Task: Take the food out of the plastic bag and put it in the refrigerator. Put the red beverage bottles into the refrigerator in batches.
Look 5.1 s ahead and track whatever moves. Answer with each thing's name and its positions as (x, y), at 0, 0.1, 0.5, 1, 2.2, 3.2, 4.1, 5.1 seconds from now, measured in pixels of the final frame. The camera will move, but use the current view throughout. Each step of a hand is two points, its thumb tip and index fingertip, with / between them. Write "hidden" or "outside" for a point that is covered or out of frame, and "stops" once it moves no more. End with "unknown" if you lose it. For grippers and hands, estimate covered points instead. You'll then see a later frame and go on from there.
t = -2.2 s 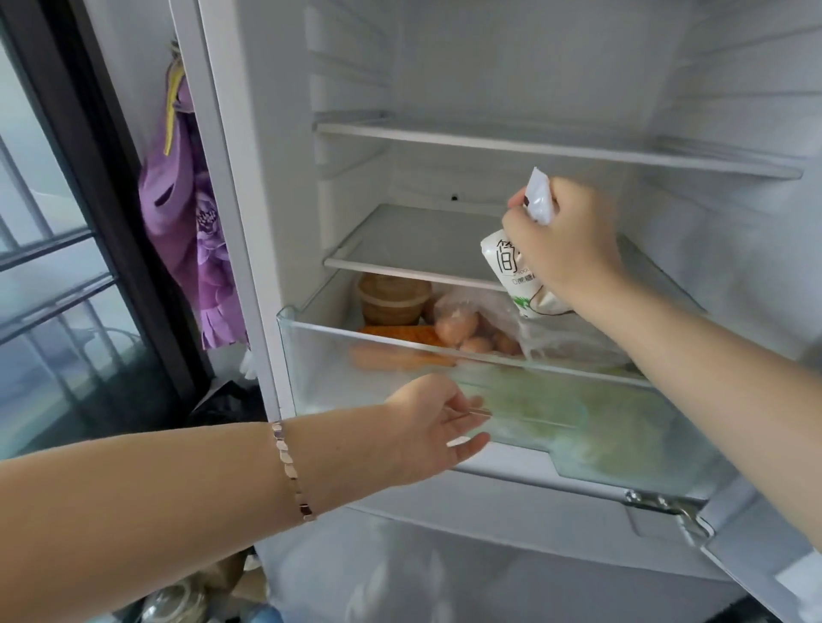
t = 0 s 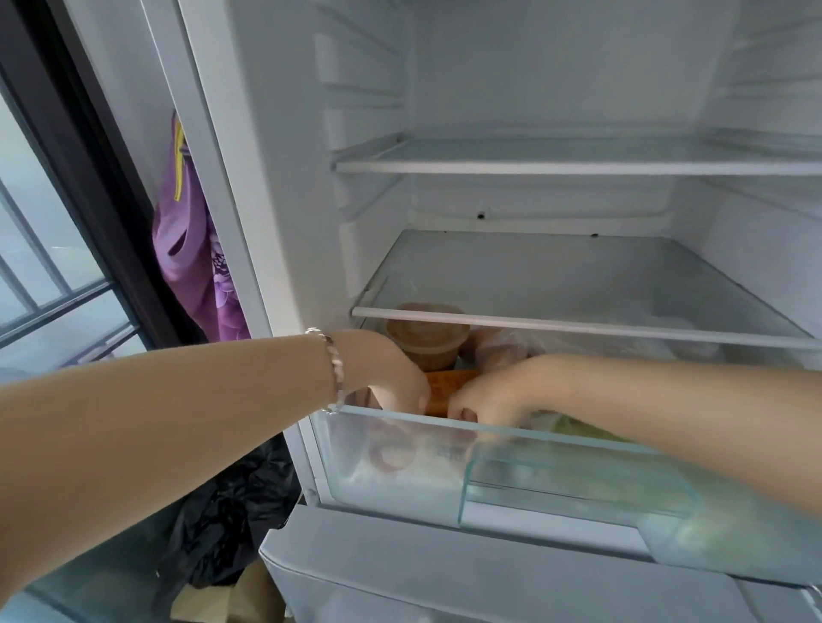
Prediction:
clear crisper drawer: (565, 482) (565, 482) (578, 481) (555, 380) (563, 522) hidden hidden hidden

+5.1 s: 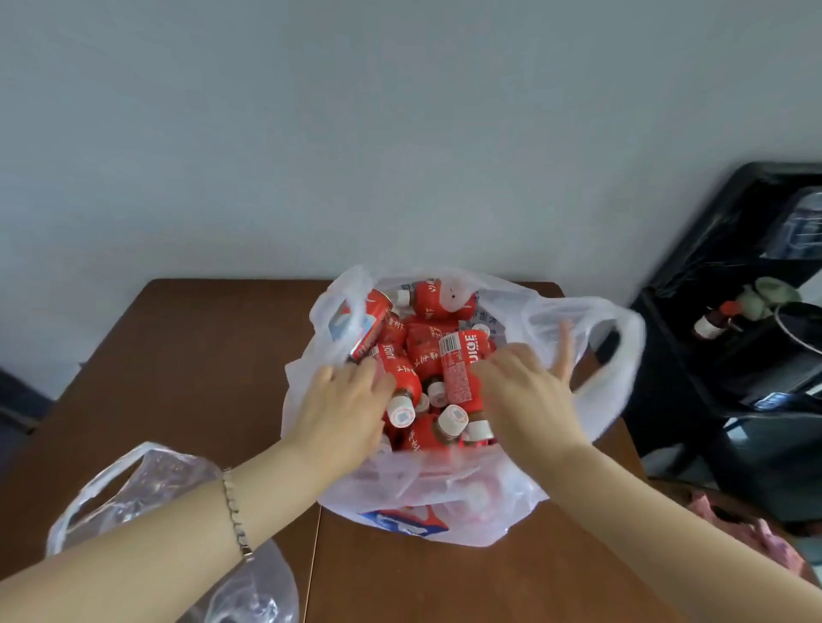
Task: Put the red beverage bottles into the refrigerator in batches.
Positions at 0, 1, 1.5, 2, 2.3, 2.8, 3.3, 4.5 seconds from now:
red juice bottle with white cap: (465, 379) (465, 379) (465, 379) (453, 371) (459, 365) (569, 394) outside hidden
red juice bottle with white cap: (430, 433) (446, 441) (465, 452) (482, 468) (482, 464) (477, 450) outside hidden
red juice bottle with white cap: (396, 379) (392, 388) hidden hidden hidden (400, 462) outside hidden
left hand: (351, 446)/(366, 400) (404, 441)/(422, 409) (476, 470)/(445, 441) (476, 486)/(467, 449) (470, 485)/(472, 440) (497, 458)/(491, 408) outside unknown
right hand: (507, 398)/(483, 392) (436, 459)/(441, 447) (450, 461)/(458, 436) (492, 444)/(446, 415) (470, 422)/(431, 385) (534, 395)/(595, 344) outside unknown

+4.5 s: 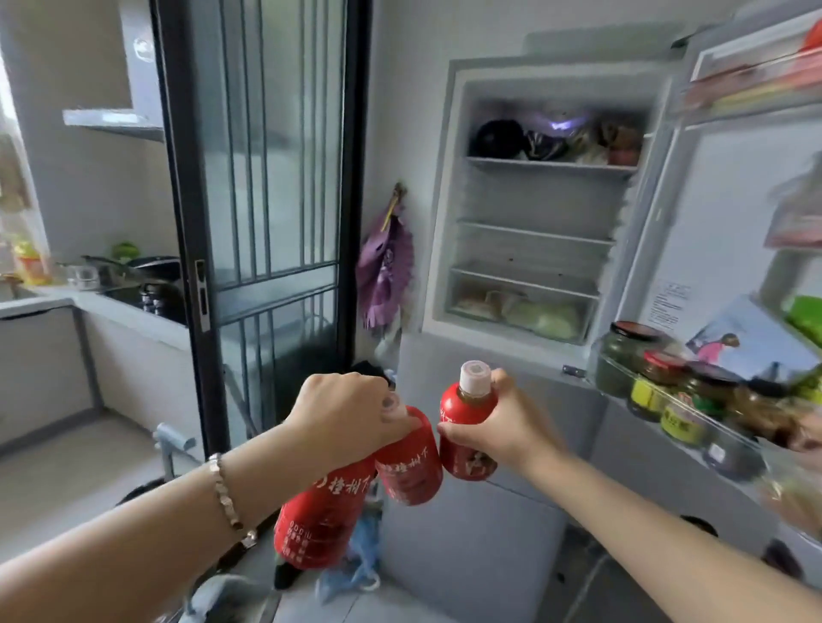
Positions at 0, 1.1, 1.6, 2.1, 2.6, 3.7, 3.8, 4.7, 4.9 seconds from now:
red juice bottle with white cap: (469, 426) (530, 206) (506, 183) (505, 189) (504, 195) (503, 204) stops
red juice bottle with white cap: (407, 453) (499, 198) (500, 204) (537, 207) (548, 200) (543, 203) (543, 203) (536, 198) (536, 198)
red juice bottle with white cap: (324, 504) (468, 214) (467, 213) (509, 201) (524, 207) (522, 208) (523, 208) (524, 202) (524, 202)
left hand: (419, 400)/(372, 411) (507, 175)/(490, 177) (508, 180)/(491, 182) (531, 156)/(519, 169) (535, 171)/(531, 175) (509, 211)/(500, 188) (508, 210)/(500, 189) (510, 200)/(509, 199) (512, 203)/(505, 202)
right hand: (435, 426)/(469, 388) (513, 191)/(532, 198) (501, 174)/(506, 176) (522, 198)/(541, 190) (511, 208)/(537, 192) (531, 221)/(538, 198) (528, 220)/(538, 196) (535, 212)/(537, 209) (526, 210)/(523, 215)

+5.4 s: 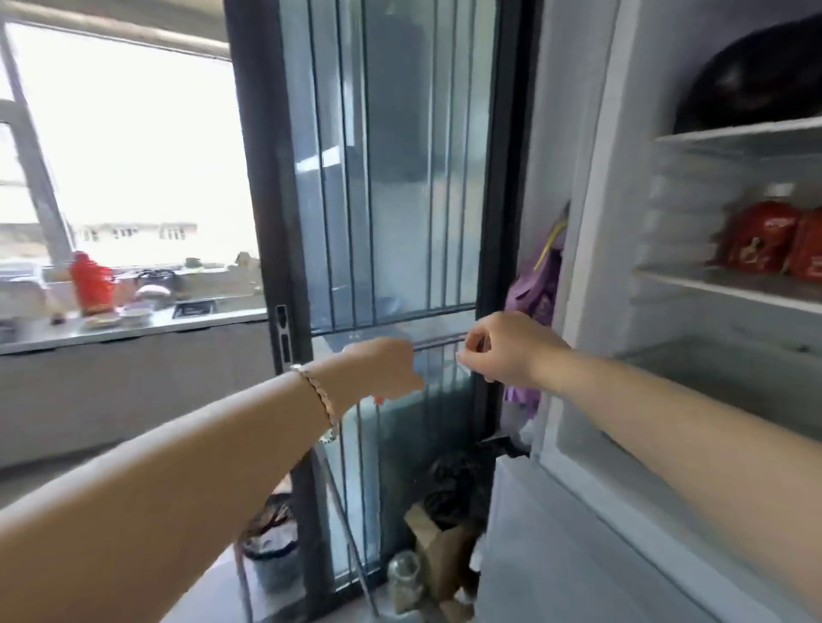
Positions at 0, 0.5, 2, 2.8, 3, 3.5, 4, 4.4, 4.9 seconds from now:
left hand: (411, 376)/(393, 393) outside unknown

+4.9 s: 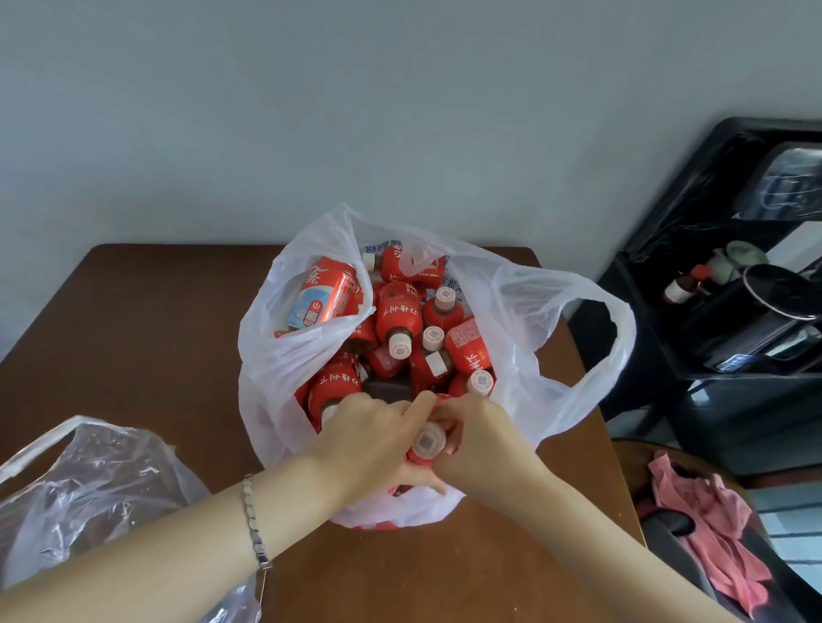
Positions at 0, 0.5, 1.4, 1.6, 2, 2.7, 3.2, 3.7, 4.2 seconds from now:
red juice bottle with white cap: (467, 347) (463, 345) (462, 322) (472, 331) (604, 448) hidden hidden hidden hidden
red juice bottle with white cap: (428, 441) (416, 417) (401, 368) (403, 364) (492, 471) hidden hidden hidden hidden
red juice bottle with white cap: hidden hidden (353, 449) (324, 466) (349, 473) hidden hidden hidden hidden
left hand: (451, 473)/(423, 413) (431, 435)/(400, 411) (420, 355)/(385, 326) (432, 338)/(382, 328) (561, 440)/(508, 369) unknown
right hand: (425, 444)/(405, 429) (461, 352)/(443, 325) (452, 298)/(464, 311) (465, 290)/(476, 311) (563, 409)/(584, 384) unknown

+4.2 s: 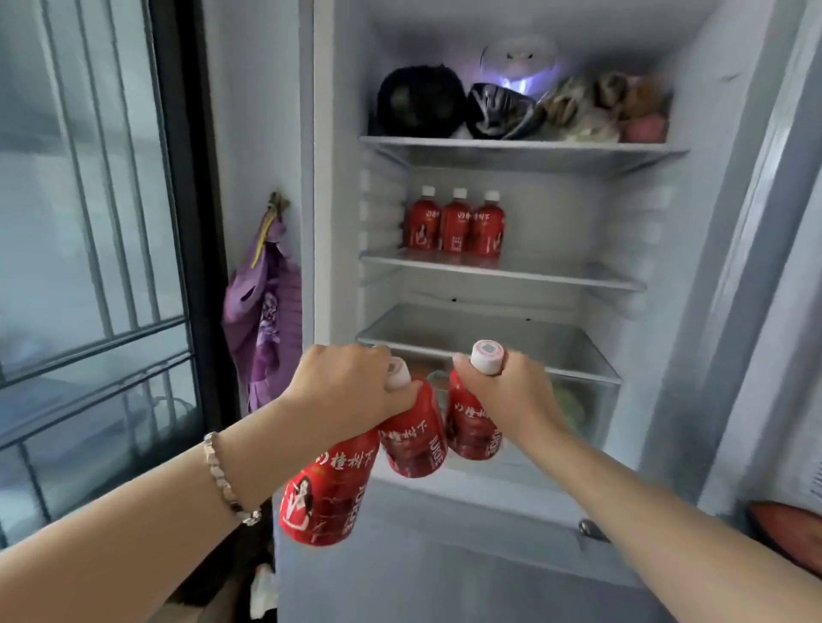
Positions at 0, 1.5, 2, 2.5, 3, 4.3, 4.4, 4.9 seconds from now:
red juice bottle with white cap: (474, 409) hidden hidden (407, 271) (412, 289) (413, 292) (413, 292) (417, 281)
red juice bottle with white cap: (411, 426) (445, 298) (451, 305) (451, 303) (451, 301) (440, 294) (439, 294) (446, 287)
red juice bottle with white cap: (329, 482) (394, 302) (399, 309) (459, 297) (480, 308) (467, 297) (464, 297) (476, 292)
left hand: (427, 374)/(385, 370) (443, 263)/(409, 267) (423, 250)/(407, 267) (483, 248)/(465, 262) (462, 309)/(434, 276) (420, 313)/(419, 289) (419, 309)/(419, 299) (413, 316)/(417, 317)
right hand: (458, 350)/(479, 382) (426, 309)/(447, 275) (441, 307)/(473, 292) (432, 323)/(464, 284) (458, 311)/(499, 290) (467, 314)/(478, 305) (469, 310)/(472, 300) (442, 316)/(436, 319)

